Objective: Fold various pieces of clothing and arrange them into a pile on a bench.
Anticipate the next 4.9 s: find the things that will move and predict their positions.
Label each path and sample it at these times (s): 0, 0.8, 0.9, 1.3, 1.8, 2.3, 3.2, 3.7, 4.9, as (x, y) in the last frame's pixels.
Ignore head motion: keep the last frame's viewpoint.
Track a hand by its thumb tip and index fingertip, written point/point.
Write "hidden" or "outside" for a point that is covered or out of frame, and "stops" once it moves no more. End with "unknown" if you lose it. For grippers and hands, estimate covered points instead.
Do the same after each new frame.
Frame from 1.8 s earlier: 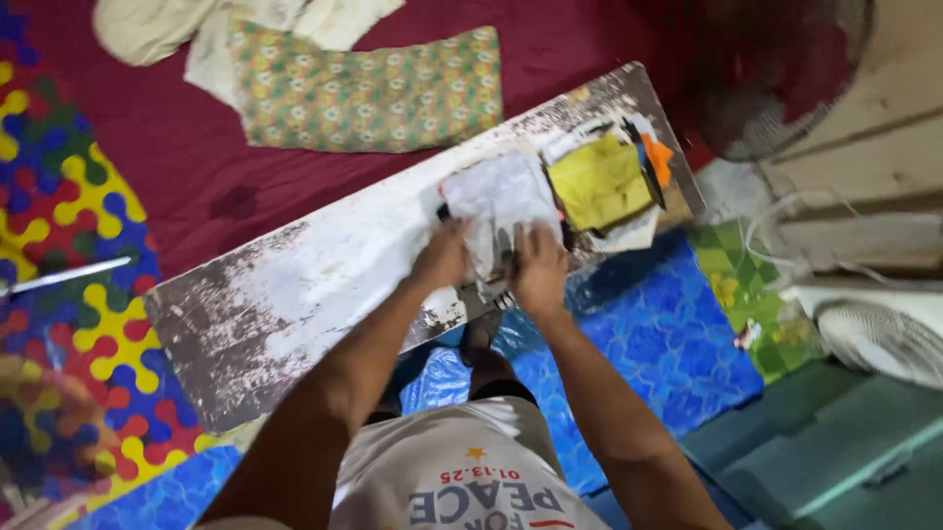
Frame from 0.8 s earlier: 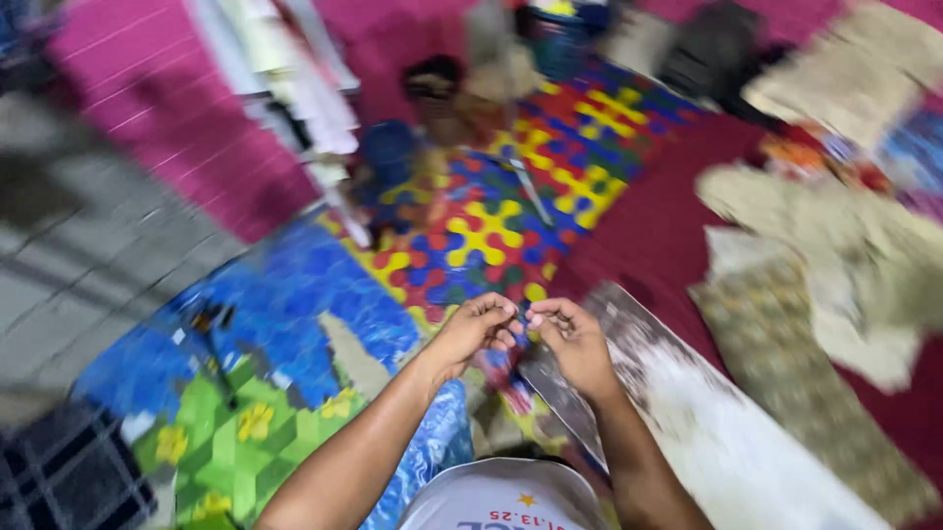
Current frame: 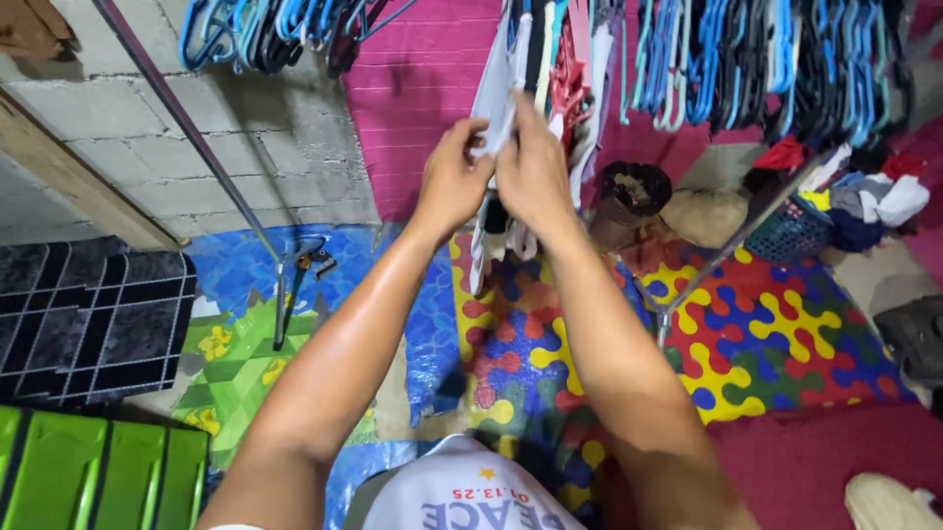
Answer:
light gray shirt with dark trim: (495, 81) (486, 92) (495, 99) (531, 180) (525, 271) (529, 236) (512, 247) (526, 249) (455, 262)
blue plastic hanger: hidden outside outside (556, 64) (570, 167) (574, 139) (536, 143) (526, 192) (509, 193)
left hand: (491, 153)/(488, 126) (483, 170)/(495, 161) (477, 167)/(488, 161) (471, 157)/(476, 137) (500, 164)/(494, 160) (524, 126)/(522, 125) (477, 141)/(470, 123) (499, 176)/(505, 163) (447, 134)/(439, 158)
right hand: (510, 140)/(520, 91) (512, 55)/(529, 66) (527, 64)/(542, 77) (620, 180)/(625, 189) (672, 255)/(666, 268) (651, 196)/(654, 190) (685, 195)/(689, 198) (636, 225)/(643, 211) (594, 224)/(594, 221)

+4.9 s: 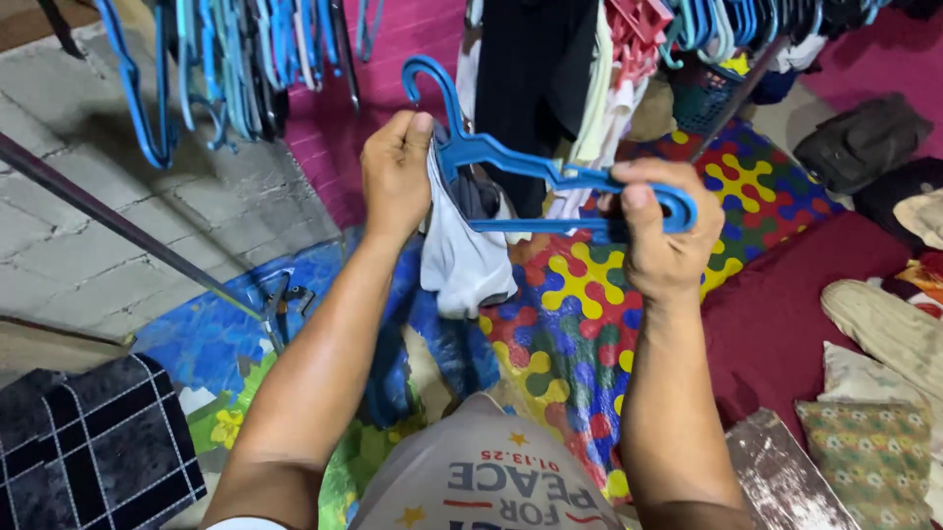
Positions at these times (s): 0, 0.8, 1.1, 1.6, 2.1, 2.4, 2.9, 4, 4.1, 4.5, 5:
light gray shirt with dark trim: (464, 253) (457, 259) (472, 269) (473, 252) (598, 317) (684, 394) (731, 475) (775, 438) (730, 416) (687, 403) (696, 416)
blue plastic hanger: (523, 169) (522, 2) outside (438, 3) hidden hidden hidden hidden hidden hidden hidden
left hand: (427, 118)/(422, 147) (468, 156)/(465, 168) (470, 160)/(465, 175) (547, 167)/(541, 169) (693, 268)/(676, 264) (747, 318)/(726, 304) (728, 415)/(738, 394) (692, 385)/(680, 383) (660, 381)/(650, 377) (606, 378)/(598, 374) (614, 388)/(608, 383)
right hand: (634, 184)/(627, 178) (554, 1)/outside outside (553, 179)/(552, 142) (616, 335)/(625, 306) (740, 443)/(754, 445) outside (769, 396)/(806, 386) (730, 426)/(763, 418) (698, 490)/(706, 478) (716, 525)/(719, 515)

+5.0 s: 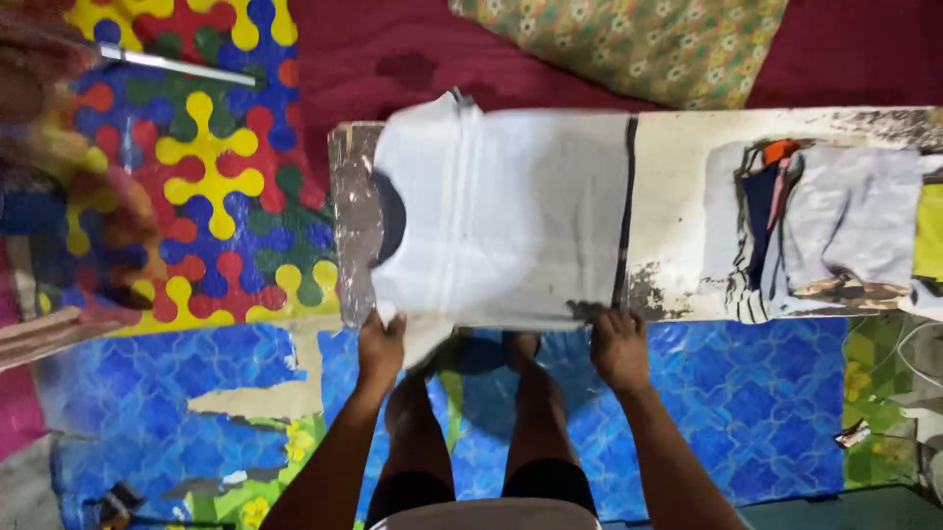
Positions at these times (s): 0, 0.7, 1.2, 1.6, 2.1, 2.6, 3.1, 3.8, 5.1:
light gray shirt with dark trim: (498, 218) (482, 230) (492, 230) (443, 217) (518, 287) outside outside (922, 256) outside
left hand: (399, 312)/(393, 309) (349, 185)/(357, 198) (412, 250)/(395, 244) (366, 235)/(395, 235) (476, 270)/(495, 276) (788, 245)/(791, 229) (877, 205)/(901, 108) (857, 221)/(823, 150) (452, 529)/(426, 506)
right hand: (597, 324)/(593, 310) (599, 213)/(626, 195) (583, 259)/(594, 249) (417, 270)/(434, 228) (530, 282)/(501, 276) (845, 347)/(880, 323) (848, 284)/(870, 297) (831, 282)/(799, 277) outside/(489, 513)

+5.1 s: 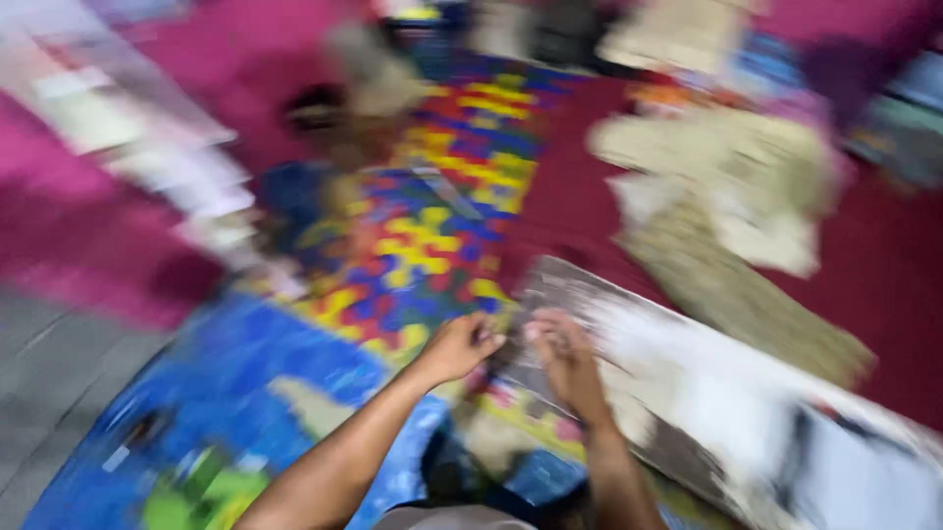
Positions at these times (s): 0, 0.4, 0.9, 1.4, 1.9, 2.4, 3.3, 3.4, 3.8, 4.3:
black shirt with pale sleeve: hidden (155, 151) (168, 93) (159, 102) (334, 207) (332, 264) (295, 312) (309, 323) (319, 330) (350, 310)
thin light blue hanger: hidden hidden outside (23, 12) (234, 114) (264, 188) (253, 14) outside outside hidden
left hand: (499, 340)/(482, 336) (374, 307)/(373, 302) (283, 237)/(283, 232) (261, 235)/(265, 229) (153, 205)/(104, 176) (221, 214)/(206, 226) (199, 234)/(204, 253) (248, 244)/(252, 255) (257, 249)/(257, 265) (380, 253)/(380, 245)
right hand: (532, 341)/(534, 320) (383, 309)/(380, 297) (84, 28)/outside (121, 12)/outside (383, 96)/(399, 98) (362, 150)/(367, 148) (335, 5)/(345, 16) outside outside (428, 319)/(416, 247)

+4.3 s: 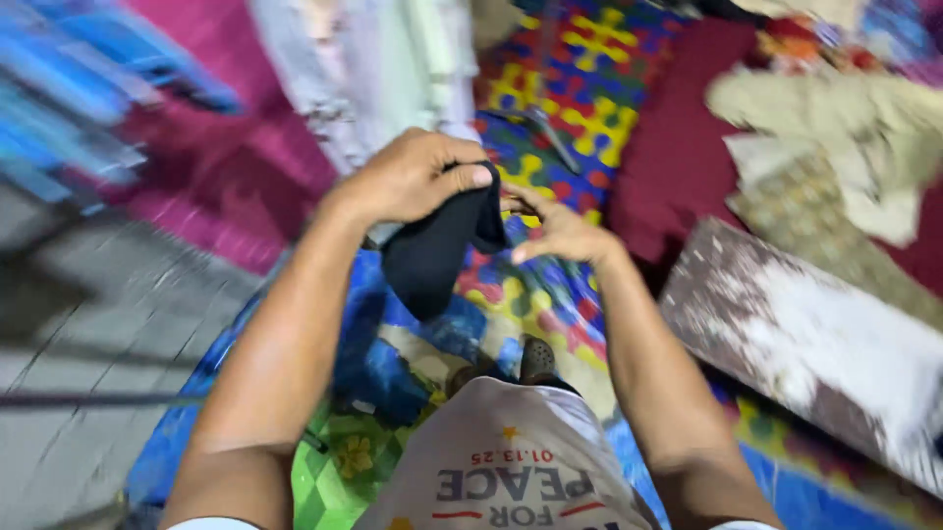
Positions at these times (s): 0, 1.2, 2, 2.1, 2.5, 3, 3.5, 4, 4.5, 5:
black shirt with pale sleeve: (439, 243) (704, 356) (707, 279) (705, 282) (690, 297) (683, 283) (691, 278) (699, 266) (666, 255) (659, 263)
left hand: (489, 177)/(484, 171) (658, 343)/(652, 322) (658, 285)/(639, 272) (659, 283)/(640, 269) (636, 297)/(628, 294) (661, 239)/(661, 239) (663, 247)/(639, 223) (672, 242)/(659, 247) (657, 234)/(643, 240) (658, 231)/(653, 252)
right hand: (513, 259)/(501, 185) (830, 366)/(828, 366) (758, 329)/(782, 326) (752, 335)/(776, 339) (735, 349)/(730, 354) (756, 297)/(751, 299) (745, 299)/(772, 311) (749, 264)/(756, 256) (669, 251)/(680, 232) (716, 280)/(695, 279)

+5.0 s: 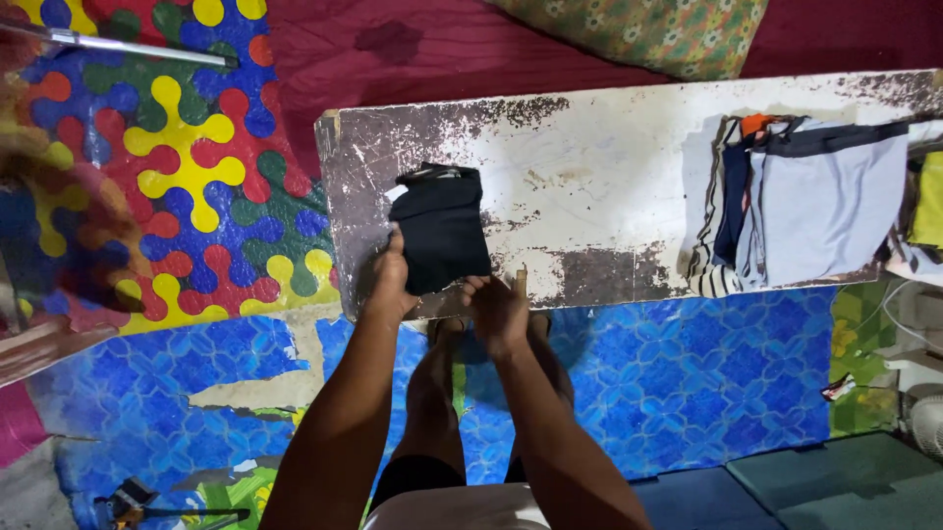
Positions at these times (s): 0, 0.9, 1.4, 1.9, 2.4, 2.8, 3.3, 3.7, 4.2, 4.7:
black shirt with pale sleeve: (441, 231) (447, 222) (466, 267) outside outside outside outside outside outside outside
left hand: (397, 223)/(419, 232) (436, 245)/(430, 235) (450, 256)/(439, 244) (851, 362)/(843, 320) (923, 290)/(888, 243) outside/(887, 234) outside/(871, 226) (915, 274)/(873, 242) (940, 321)/outside (768, 519)/(792, 494)
right hand: (506, 270)/(481, 275) (510, 217)/(454, 211) (493, 294)/(474, 307) (859, 366)/(847, 344) outside outside outside (933, 266)/outside outside outside

